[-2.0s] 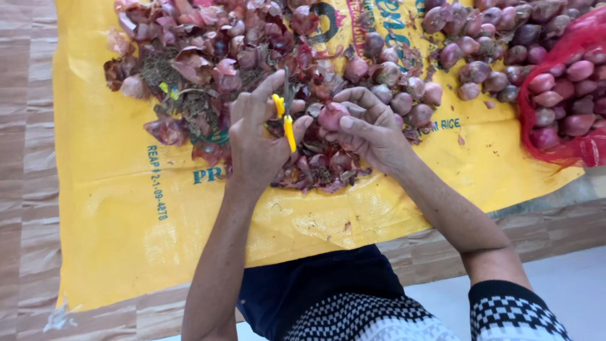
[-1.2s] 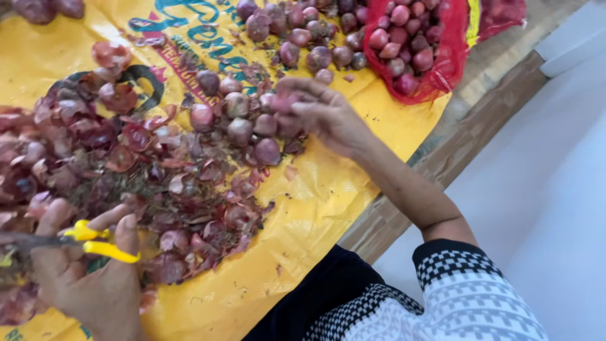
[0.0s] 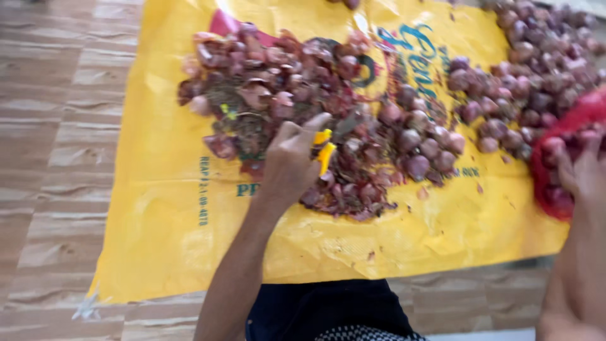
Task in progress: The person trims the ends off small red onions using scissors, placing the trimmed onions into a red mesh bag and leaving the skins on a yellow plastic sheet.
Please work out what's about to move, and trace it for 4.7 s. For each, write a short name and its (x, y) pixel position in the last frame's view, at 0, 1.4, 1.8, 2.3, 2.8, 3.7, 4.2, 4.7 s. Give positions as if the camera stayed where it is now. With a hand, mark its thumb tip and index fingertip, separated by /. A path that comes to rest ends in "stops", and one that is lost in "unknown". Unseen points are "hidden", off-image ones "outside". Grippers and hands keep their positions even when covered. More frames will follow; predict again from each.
yellow-handled scissors: (330, 142) (303, 145) (280, 163) (280, 166) (287, 169) hidden hidden (199, 138)
left hand: (328, 149)/(326, 114) (310, 147)/(304, 123) (275, 169)/(280, 135) (278, 169)/(278, 141) (283, 171)/(286, 144) unknown
right hand: (555, 144)/(599, 125) (420, 134)/(419, 132) (550, 124)/(551, 118) (511, 123)/(511, 116) (510, 93)/(509, 99) unknown

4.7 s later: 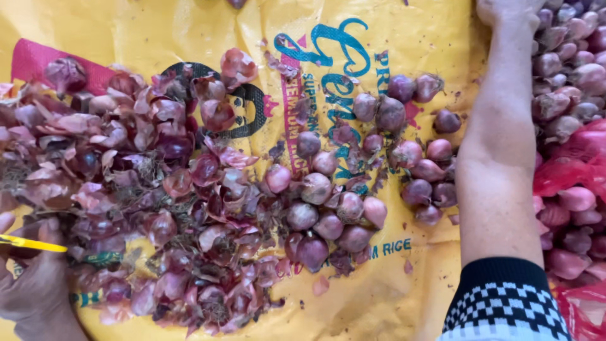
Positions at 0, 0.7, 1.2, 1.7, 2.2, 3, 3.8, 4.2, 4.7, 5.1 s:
yellow-handled scissors: (14, 241) (34, 245) (106, 261) (105, 269) (120, 263) (189, 286) (185, 278) (181, 255) (191, 278) (185, 275)
small red onion: hidden hidden hidden hidden hidden (242, 254) (229, 265) (224, 280) (241, 273) (242, 264)
left hand: (50, 222)/(14, 219) (74, 224)/(38, 224) (108, 246)/(83, 246) (120, 256)/(81, 251) (124, 260)/(99, 249) (208, 293)/(181, 273) (207, 277)/(181, 266) (191, 259)/(171, 241) (182, 279)/(172, 246) (183, 278)/(162, 243)
right hand: (468, 2)/(483, 4) (409, 65)/(414, 55) (413, 217)/(419, 197) (392, 160)/(381, 151) (376, 152)/(372, 156) (249, 254)/(251, 240) (233, 280)/(236, 245) (228, 298)/(222, 261) (235, 295)/(241, 252) (236, 281)/(244, 252)

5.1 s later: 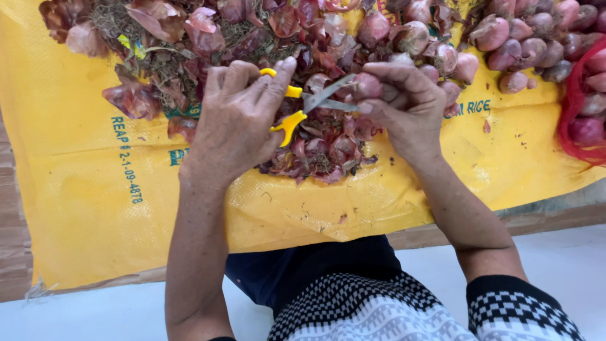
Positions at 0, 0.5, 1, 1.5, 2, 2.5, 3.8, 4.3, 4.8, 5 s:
yellow-handled scissors: (303, 105) (309, 110) (312, 112) (281, 85) (302, 96) (319, 105) (316, 115) (258, 74) (311, 95) (307, 94)
small red onion: (365, 87) (354, 104) (349, 105) (353, 87) (343, 91) (340, 112) (332, 125) (366, 85) (361, 74) (356, 78)
left hand: (293, 118)/(291, 59) (293, 102)/(300, 68) (305, 113)/(303, 65) (277, 88)/(265, 42) (329, 116)/(306, 75) (311, 107)/(317, 80) (318, 123)/(320, 91) (286, 95)/(270, 59) (290, 90)/(290, 57) (300, 89)/(289, 58)
right hand: (356, 107)/(368, 73) (342, 126)/(353, 84) (337, 127)/(357, 96) (360, 97)/(356, 68) (359, 92)/(345, 74) (343, 115)/(337, 89) (334, 128)/(325, 111) (379, 87)/(361, 63) (372, 88)/(370, 48) (364, 97)/(365, 59)

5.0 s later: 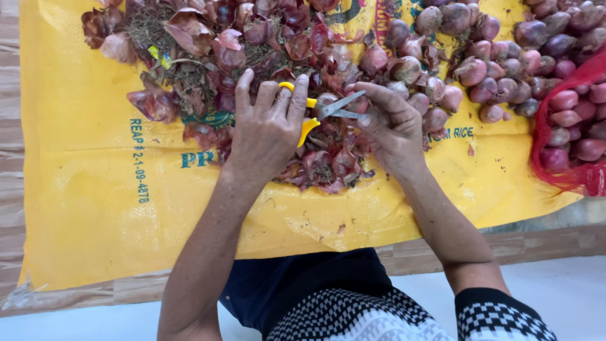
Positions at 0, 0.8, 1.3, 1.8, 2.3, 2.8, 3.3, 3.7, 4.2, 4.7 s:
yellow-handled scissors: (315, 112) (318, 111) (305, 107) (318, 122) (316, 126) (315, 123) (321, 123) (314, 115) (323, 126) (315, 115)
small red onion: (357, 102) (355, 100) (347, 101) (337, 121) (338, 128) (333, 118) (337, 134) (338, 123) (341, 125) (337, 129)
left hand: (309, 107)/(302, 79) (304, 107)/(304, 88) (330, 128)/(310, 73) (337, 136)/(326, 87) (330, 134)/(323, 99) (332, 133)/(321, 91) (311, 123)/(319, 80) (315, 125)/(298, 69) (320, 128)/(313, 73) (318, 131)/(303, 62)
right hand: (364, 119)/(366, 87) (365, 111)/(363, 82) (363, 104)/(351, 84) (350, 120)/(340, 109) (340, 135)/(348, 112) (349, 129)/(338, 104) (334, 145)/(347, 117) (342, 137)/(339, 107) (336, 144)/(350, 113) (346, 145)/(338, 111)

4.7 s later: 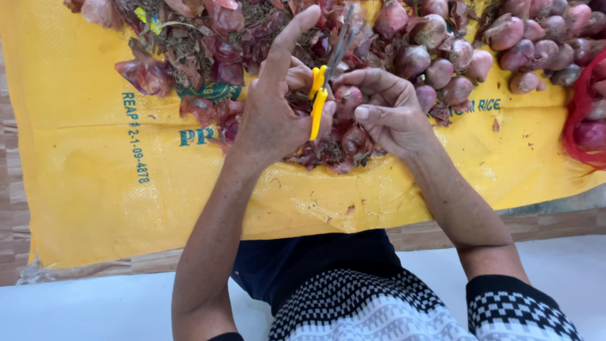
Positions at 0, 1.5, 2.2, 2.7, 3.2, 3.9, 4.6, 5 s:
yellow-handled scissors: (322, 83) (340, 102) (316, 83) (334, 88) (331, 84) (308, 77) (311, 75) (283, 54)
small red onion: (347, 99) (355, 116) (360, 81) (358, 89) (352, 92) (358, 106) (358, 104) (406, 70)
left hand: (326, 102)/(308, 18) (366, 128)/(355, 51) (336, 89)/(313, 31) (346, 92)/(325, 40) (361, 109)/(333, 36) (349, 113)/(332, 37) (350, 114)/(334, 49) (337, 81)/(314, 24)
right hand: (357, 118)/(349, 80) (363, 125)/(352, 102) (376, 91)/(357, 62) (375, 84)/(374, 81) (364, 95)/(366, 84) (358, 123)/(365, 87) (357, 122)/(360, 86) (424, 54)/(405, 59)

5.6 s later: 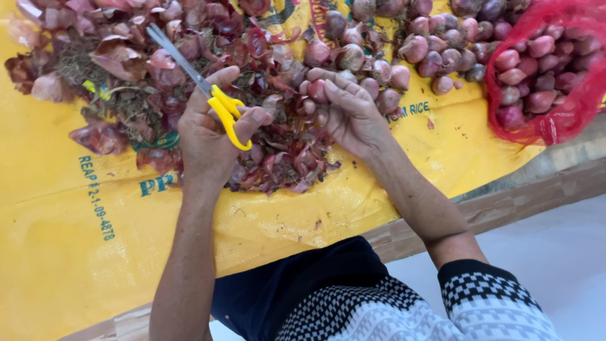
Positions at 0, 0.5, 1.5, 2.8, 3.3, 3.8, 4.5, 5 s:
yellow-handled scissors: (212, 95) (209, 99) (200, 99) (205, 107) (216, 109) (249, 90) (213, 87) (218, 93)
small dark purple onion: (475, 73) (475, 73) (475, 73) (475, 73) (470, 74) (344, 56) (267, 71) (264, 82)
left hand: (263, 108)/(236, 70) (257, 110)/(233, 78) (247, 110)/(225, 78) (244, 123)/(213, 92) (239, 116)/(205, 101) (246, 97)/(238, 63) (208, 80)/(180, 37) (203, 80)/(201, 47)
right hand: (327, 87)/(312, 74) (415, 59)/(408, 103) outside/(572, 65) (409, 12)/outside (468, 81)/(471, 67) (362, 43)/(336, 28) (282, 51)/(253, 64) (276, 63)/(265, 72)

